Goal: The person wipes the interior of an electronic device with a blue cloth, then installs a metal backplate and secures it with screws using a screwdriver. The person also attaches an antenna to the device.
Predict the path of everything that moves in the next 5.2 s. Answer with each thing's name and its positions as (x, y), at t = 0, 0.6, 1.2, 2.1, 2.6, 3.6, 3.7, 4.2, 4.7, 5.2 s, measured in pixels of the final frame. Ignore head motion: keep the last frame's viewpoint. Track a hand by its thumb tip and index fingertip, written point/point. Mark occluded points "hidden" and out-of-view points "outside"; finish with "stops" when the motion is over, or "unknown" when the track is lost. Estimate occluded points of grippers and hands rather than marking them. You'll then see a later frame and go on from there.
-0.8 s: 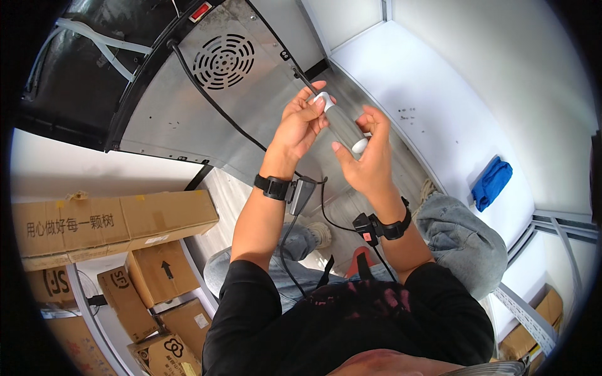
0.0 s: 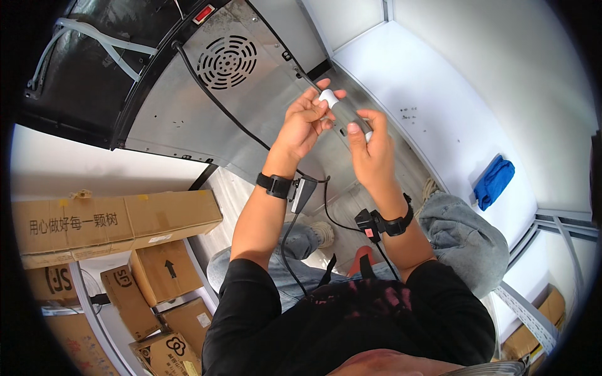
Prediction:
grey and white screwdriver: (334, 105) (330, 107) (331, 108) (407, 103) (439, 112) (387, 108) (378, 112) (351, 131) (356, 137) (364, 131)
small metal screw: hidden hidden hidden hidden (396, 120) (338, 99) (317, 99) (277, 107) (284, 119) (304, 113)
left hand: (324, 94)/(331, 83) (322, 97)/(328, 85) (326, 96)/(326, 98) (372, 102)/(373, 97) (398, 127)/(396, 119) (336, 100)/(337, 96) (311, 101)/(315, 97) (271, 109)/(277, 103) (279, 118)/(284, 114) (299, 111)/(304, 106)
right hand: (340, 133)/(362, 110) (335, 133)/(348, 113) (340, 130)/(347, 127) (410, 119)/(418, 111) (439, 121)/(445, 121) (401, 126)/(406, 109) (393, 131)/(398, 114) (374, 151)/(376, 130) (381, 155)/(381, 136) (384, 147)/(385, 133)

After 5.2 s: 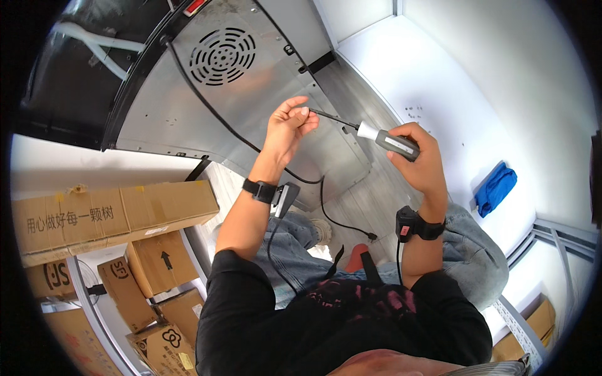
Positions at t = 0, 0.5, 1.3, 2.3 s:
grey and white screwdriver: (372, 133) (358, 126) (349, 123) (347, 123)
small metal screw: (308, 109) (318, 90) (314, 85) (313, 85)
left hand: (303, 107)/(309, 102) (313, 90)/(320, 90) stops
right hand: (392, 152)/(393, 137) (367, 146)/(376, 134) (354, 144)/(365, 132) (357, 144)/(373, 130)

